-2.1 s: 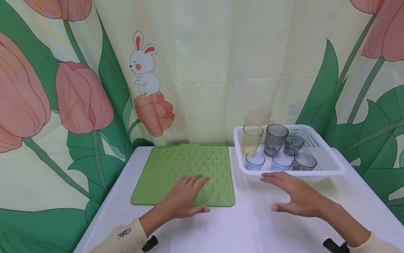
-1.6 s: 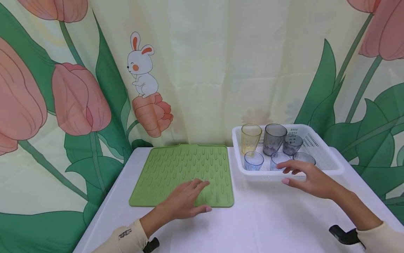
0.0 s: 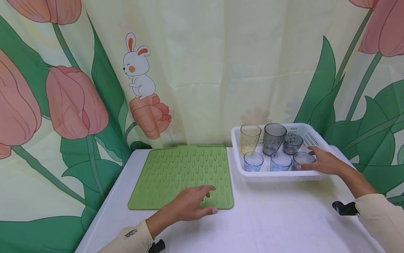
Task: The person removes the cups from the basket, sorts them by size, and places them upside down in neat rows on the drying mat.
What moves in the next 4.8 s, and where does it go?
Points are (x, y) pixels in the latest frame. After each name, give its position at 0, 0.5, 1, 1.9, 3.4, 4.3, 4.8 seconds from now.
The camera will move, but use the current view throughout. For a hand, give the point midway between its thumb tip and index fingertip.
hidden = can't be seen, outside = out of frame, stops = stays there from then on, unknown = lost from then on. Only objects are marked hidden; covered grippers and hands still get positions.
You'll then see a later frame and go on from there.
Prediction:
small gray translucent cup: (302, 162) (301, 162) (301, 162) (306, 158) (261, 180) (249, 188) (248, 187)
left hand: (219, 201) (221, 199) (226, 192) (240, 178) (255, 180) (252, 185) (250, 182)
right hand: (306, 158) (308, 162) (306, 163) (310, 157) (265, 178) (257, 185) (249, 192)

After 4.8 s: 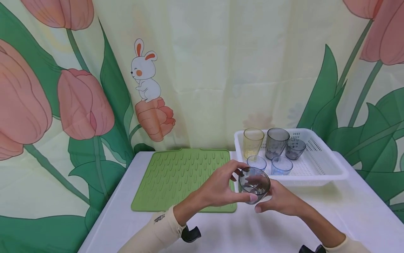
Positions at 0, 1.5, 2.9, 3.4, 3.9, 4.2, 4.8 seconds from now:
small gray translucent cup: (254, 186) (253, 184) (214, 179) (201, 175) (186, 167) (179, 160) (164, 153)
left hand: (254, 184) (244, 185) (203, 191) (185, 195) (165, 198) (155, 200) (147, 204)
right hand: (252, 194) (263, 187) (221, 175) (207, 171) (190, 161) (181, 155) (165, 148)

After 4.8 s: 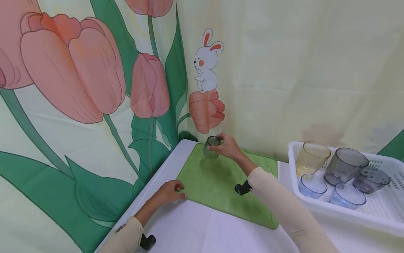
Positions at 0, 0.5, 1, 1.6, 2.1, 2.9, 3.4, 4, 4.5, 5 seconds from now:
left hand: (187, 194) (187, 195) (187, 195) (187, 194) (187, 194) (187, 193) (187, 193) (198, 191) (221, 190) (242, 192)
right hand: (213, 143) (210, 142) (207, 143) (209, 142) (211, 142) (217, 150) (226, 165) (242, 188) (267, 205) (295, 208)

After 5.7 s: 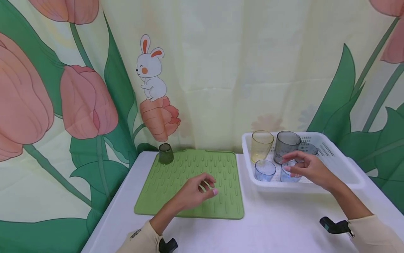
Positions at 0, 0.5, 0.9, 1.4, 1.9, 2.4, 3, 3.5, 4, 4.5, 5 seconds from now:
small blue translucent cup: (291, 173) (291, 173) (291, 173) (291, 172) (289, 163) (283, 164) (274, 173) (265, 177) (262, 174) (258, 171) (259, 171)
left hand: (219, 188) (230, 184) (241, 179) (254, 176) (265, 165) (273, 165) (273, 172) (269, 175) (264, 169) (258, 165) (249, 168)
right hand: (288, 164) (297, 164) (296, 173) (294, 172) (294, 163) (287, 164) (277, 174) (272, 177) (256, 186) (257, 184) (267, 175)

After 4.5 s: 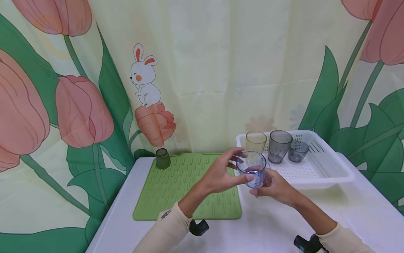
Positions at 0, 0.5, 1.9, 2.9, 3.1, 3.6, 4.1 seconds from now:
small blue translucent cup: (252, 169) (253, 169) (237, 169) (219, 159) (214, 154) (193, 150) (184, 152)
left hand: (252, 163) (244, 167) (229, 172) (177, 202) (166, 205) (150, 212) (148, 212)
right hand: (251, 182) (261, 173) (248, 168) (225, 155) (218, 149) (195, 144) (186, 146)

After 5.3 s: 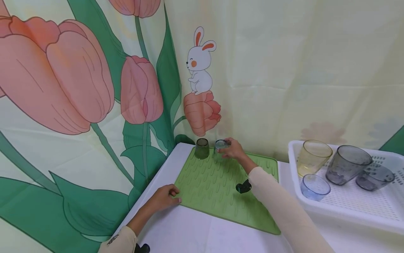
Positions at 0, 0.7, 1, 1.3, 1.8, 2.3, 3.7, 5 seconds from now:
left hand: (181, 199) (181, 198) (181, 198) (181, 198) (182, 199) (183, 199) (233, 188) (274, 185)
right hand: (223, 146) (223, 146) (224, 146) (225, 146) (227, 145) (232, 147) (267, 183) (323, 185)

